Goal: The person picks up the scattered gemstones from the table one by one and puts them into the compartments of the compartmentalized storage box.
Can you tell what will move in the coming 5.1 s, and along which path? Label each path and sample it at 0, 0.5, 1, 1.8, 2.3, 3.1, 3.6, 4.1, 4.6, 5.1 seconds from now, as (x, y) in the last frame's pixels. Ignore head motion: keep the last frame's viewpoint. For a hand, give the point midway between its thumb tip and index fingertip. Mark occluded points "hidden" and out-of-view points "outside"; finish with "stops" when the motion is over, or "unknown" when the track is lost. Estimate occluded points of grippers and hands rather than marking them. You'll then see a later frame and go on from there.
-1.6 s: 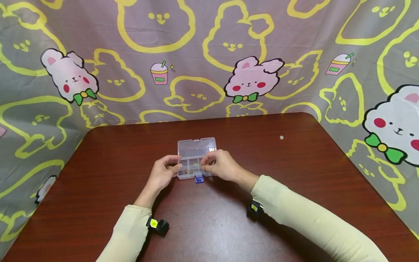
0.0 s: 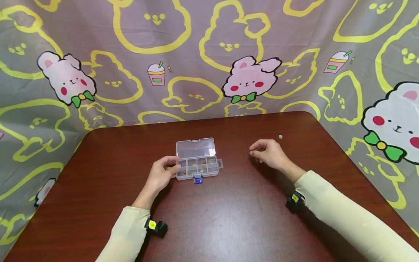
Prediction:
small white gemstone: (280, 136) (280, 136) (280, 136) (278, 137) (279, 137) (277, 139) (261, 145) (234, 156) (221, 162) (213, 165)
right hand: (250, 152) (273, 144) (281, 137) (280, 136) (280, 137) (277, 139) (260, 144) (234, 157) (220, 164) (212, 167)

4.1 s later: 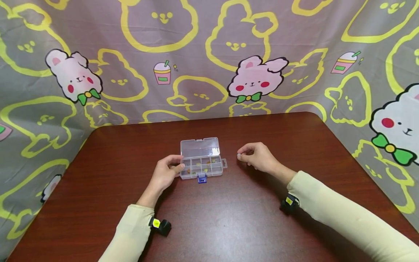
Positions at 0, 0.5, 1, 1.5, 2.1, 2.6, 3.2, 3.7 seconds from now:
small white gemstone: (239, 156) (226, 162) (218, 165) (215, 166) stops
right hand: (238, 157) (225, 164) (217, 167) (214, 167) (213, 167) (216, 166) (230, 163) (257, 154)

